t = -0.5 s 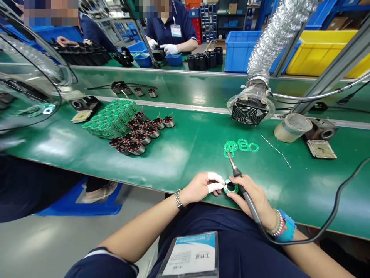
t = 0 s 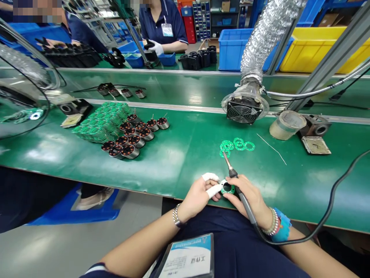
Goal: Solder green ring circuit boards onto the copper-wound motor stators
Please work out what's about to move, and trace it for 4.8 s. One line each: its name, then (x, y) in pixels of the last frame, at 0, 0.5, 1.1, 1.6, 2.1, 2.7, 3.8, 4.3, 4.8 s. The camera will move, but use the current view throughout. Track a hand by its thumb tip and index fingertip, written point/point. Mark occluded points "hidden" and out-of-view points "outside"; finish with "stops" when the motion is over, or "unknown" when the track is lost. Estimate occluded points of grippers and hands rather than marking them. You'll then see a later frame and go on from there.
soldering iron: (239, 189) (247, 189) (259, 151) (267, 152) (238, 182) (241, 190) (259, 189) (266, 188) (265, 189)
motor stator with green ring board: (227, 188) (235, 183) (214, 94) (208, 78) (166, 99) stops
copper-wound motor stator: (163, 123) (163, 123) (163, 123) (163, 123) (174, 126) (208, 180) (204, 183) (212, 181) (213, 181)
green ring circuit board: (249, 146) (249, 146) (251, 146) (257, 146) (227, 177) (230, 182) stops
left hand: (224, 187)/(221, 182) (226, 184)/(223, 178) (214, 121)/(208, 115) (206, 110)/(200, 98) (178, 132)/(177, 129) (210, 193)/(211, 173) (212, 194)/(213, 177) (215, 190)/(220, 175) (216, 190)/(221, 175)
right hand: (228, 194)/(226, 184) (236, 188)/(235, 179) (251, 151)/(252, 141) (256, 153)/(258, 143) (236, 184)/(227, 178) (236, 188)/(229, 184) (246, 190)/(244, 182) (252, 186)/(247, 183) (250, 188)/(246, 185)

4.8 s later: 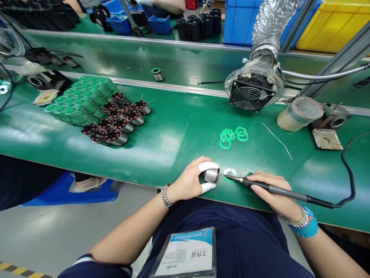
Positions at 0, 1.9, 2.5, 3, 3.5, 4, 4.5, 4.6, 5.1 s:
soldering iron: (269, 188) outside (265, 189) (257, 181) (243, 177) (235, 178) (247, 179) (248, 175) (244, 174)
copper-wound motor stator: (211, 175) (211, 176) (219, 177) (218, 177) (216, 177) (215, 178) (220, 177) (220, 176) (218, 179)
green ring circuit board: (230, 175) (230, 175) (241, 179) (234, 178) (225, 171) (219, 176) (216, 174) (215, 174) (213, 178)
left hand: (214, 184)/(220, 168) (213, 182)/(218, 169) (224, 189)/(222, 169) (223, 188)/(220, 167) (222, 187)/(219, 168) (221, 185)/(216, 167) (217, 184)/(218, 165) (216, 185)/(220, 166) (211, 184)/(215, 168)
right hand: (252, 185)/(247, 181) (369, 158)/(369, 154) (254, 189)/(247, 180) (234, 194)/(237, 170) (222, 181)/(228, 158) (217, 186)/(218, 168) (228, 181)/(228, 162) (234, 173)/(232, 160) (231, 171)/(229, 159)

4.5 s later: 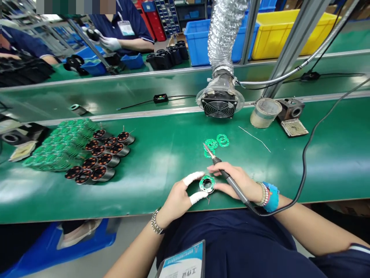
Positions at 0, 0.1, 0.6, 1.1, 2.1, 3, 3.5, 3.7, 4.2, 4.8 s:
soldering iron: (230, 180) (231, 176) (228, 176) (225, 183) (224, 185) (227, 186) (242, 192) (242, 192) (243, 192) (224, 186)
left hand: (207, 192)/(205, 174) (206, 194)/(206, 175) (203, 194)/(203, 178) (206, 193)/(206, 177) (203, 186)/(201, 184) (201, 183)/(200, 185) (200, 182)/(200, 184) (200, 183)/(200, 184) (200, 182)/(200, 184) (203, 200)/(207, 195)
right hand: (214, 187)/(210, 170) (219, 178)/(214, 166) (216, 176)/(211, 167) (217, 181)/(211, 177) (211, 185)/(203, 176) (215, 184)/(209, 181) (226, 190)/(218, 188) (225, 190)/(217, 188) (227, 190)/(219, 185) (211, 191)/(204, 179)

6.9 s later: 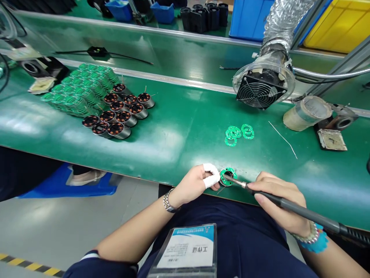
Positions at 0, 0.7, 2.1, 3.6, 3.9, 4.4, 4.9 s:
soldering iron: (280, 202) (267, 188) (258, 194) (249, 188) (249, 190) (246, 188) (246, 187)
left hand: (222, 179)/(220, 179) (223, 178)/(220, 179) (223, 182)/(220, 183) (222, 183)/(219, 182) (224, 182)/(220, 183) (226, 183)/(220, 183) (218, 187)/(219, 183)
right hand: (257, 194)/(247, 190) (248, 184)/(242, 175) (243, 186)/(238, 183) (231, 186)/(232, 172) (232, 187)/(231, 173) stops

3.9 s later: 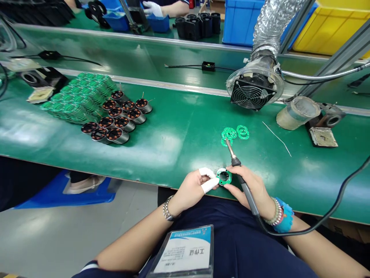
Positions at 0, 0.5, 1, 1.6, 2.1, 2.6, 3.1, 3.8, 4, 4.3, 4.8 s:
soldering iron: (245, 188) (242, 185) (242, 184) (242, 185) (243, 185) (241, 186) (254, 186) (248, 183) (247, 182) (251, 181) (248, 181)
left hand: (221, 181)/(217, 182) (223, 182)/(218, 182) (216, 187)/(217, 183) (217, 180)/(216, 188) (216, 180)/(214, 188) (224, 182)/(217, 184) (224, 195)/(231, 165) (226, 189)/(225, 169) stops
right hand: (228, 186)/(227, 172) (227, 187)/(225, 175) (227, 188)/(226, 173) (227, 188)/(226, 174) (227, 188)/(226, 175) (227, 187)/(225, 175) (240, 185)/(242, 170) (233, 185)/(239, 164) (234, 184)/(238, 164) (236, 183)/(242, 165) (233, 182)/(237, 164)

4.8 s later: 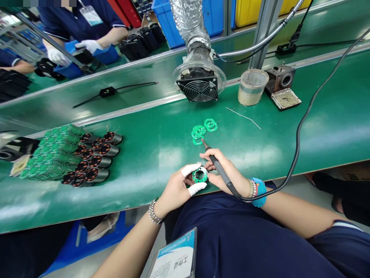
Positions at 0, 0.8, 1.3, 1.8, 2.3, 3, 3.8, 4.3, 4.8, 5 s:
soldering iron: (220, 168) (213, 181) (214, 178) stops
left hand: (204, 185)/(203, 165) (205, 186)/(194, 168) (189, 182)/(194, 175) (193, 176)/(193, 183) (190, 175)/(192, 180) (195, 175)/(194, 183) (192, 171)/(193, 174) (193, 178)/(195, 183) (187, 183)/(190, 177) (189, 183)/(191, 176)
right hand: (207, 175)/(203, 156) (201, 184)/(195, 171) (201, 182)/(194, 170) (202, 182)/(196, 171) (202, 182)/(195, 172) (202, 182)/(196, 173) (201, 182)/(196, 168) (202, 180)/(196, 169) stops

